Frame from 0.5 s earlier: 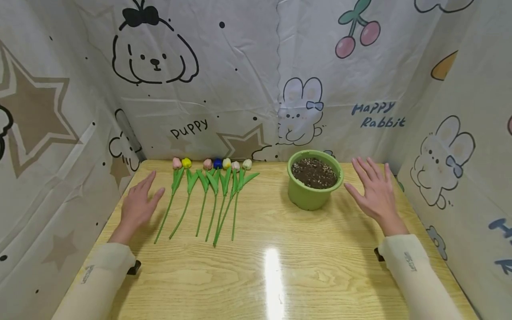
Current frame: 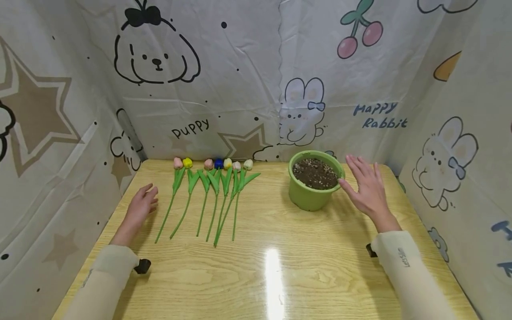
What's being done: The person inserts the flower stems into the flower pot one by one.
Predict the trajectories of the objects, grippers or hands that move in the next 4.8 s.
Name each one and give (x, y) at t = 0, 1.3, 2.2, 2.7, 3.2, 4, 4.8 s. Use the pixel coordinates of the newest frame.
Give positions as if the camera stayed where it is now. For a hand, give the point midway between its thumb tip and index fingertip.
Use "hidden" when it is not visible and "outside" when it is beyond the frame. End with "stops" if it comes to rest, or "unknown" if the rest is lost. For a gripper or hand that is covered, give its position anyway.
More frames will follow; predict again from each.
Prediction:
pink artificial tulip: (174, 194) (174, 194) (177, 195) (176, 195) (175, 191) (173, 187) (173, 175)
left hand: (156, 184) (168, 194) (177, 198) (178, 198) (177, 196) (176, 194) (178, 184)

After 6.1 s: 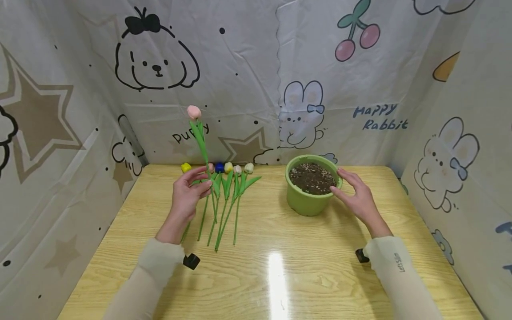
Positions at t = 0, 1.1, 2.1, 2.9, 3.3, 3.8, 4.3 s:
pink artificial tulip: (207, 162) (232, 148) (262, 130) (280, 120) (280, 120) (288, 118) (304, 121)
green flower pot with soil: (311, 184) (304, 188) (302, 190) hidden hidden hidden hidden
left hand: (211, 174) (235, 161) (265, 146) (283, 139) (283, 137) (290, 136) (305, 140)

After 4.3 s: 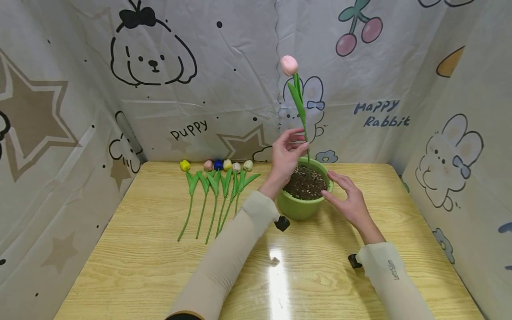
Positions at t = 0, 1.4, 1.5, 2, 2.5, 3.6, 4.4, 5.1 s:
pink artificial tulip: (303, 118) (317, 131) (317, 134) (321, 140) (324, 143) (313, 141) stops
left hand: (305, 138) (315, 151) (316, 152) (318, 158) (319, 163) (315, 162) (263, 156) (193, 186)

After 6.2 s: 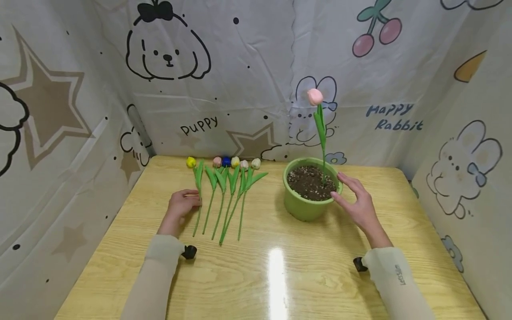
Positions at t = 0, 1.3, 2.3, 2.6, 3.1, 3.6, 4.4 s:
yellow artificial tulip: (199, 190) (210, 169) (252, 136) (264, 128) (277, 121) (288, 124) (301, 128)
left hand: (201, 196) (214, 179) (256, 154) (268, 147) (283, 140) (293, 140) (305, 142)

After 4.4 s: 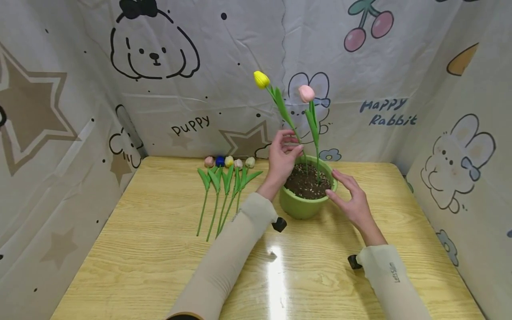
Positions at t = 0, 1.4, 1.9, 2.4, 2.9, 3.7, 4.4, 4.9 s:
yellow artificial tulip: (293, 126) (301, 128) (301, 131) (304, 131) stops
left hand: (298, 140) (304, 145) (306, 148) (307, 150) (309, 152) (308, 152) (295, 147) (267, 147)

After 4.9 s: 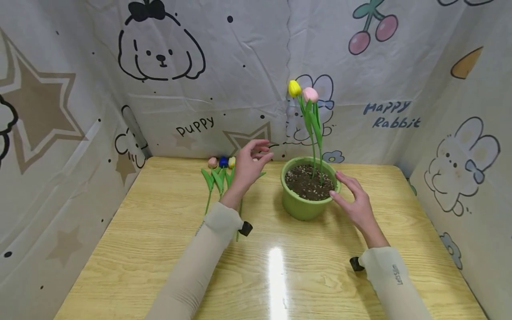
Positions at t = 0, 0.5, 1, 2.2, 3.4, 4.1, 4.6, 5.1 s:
pink artificial tulip with spread leaves: (210, 191) (210, 191) (210, 191) (213, 192) (207, 191) (206, 188) (209, 182) (219, 170)
left hand: (271, 148) (241, 159) (214, 178) (210, 194) (208, 196) (208, 196) (209, 191) (219, 182)

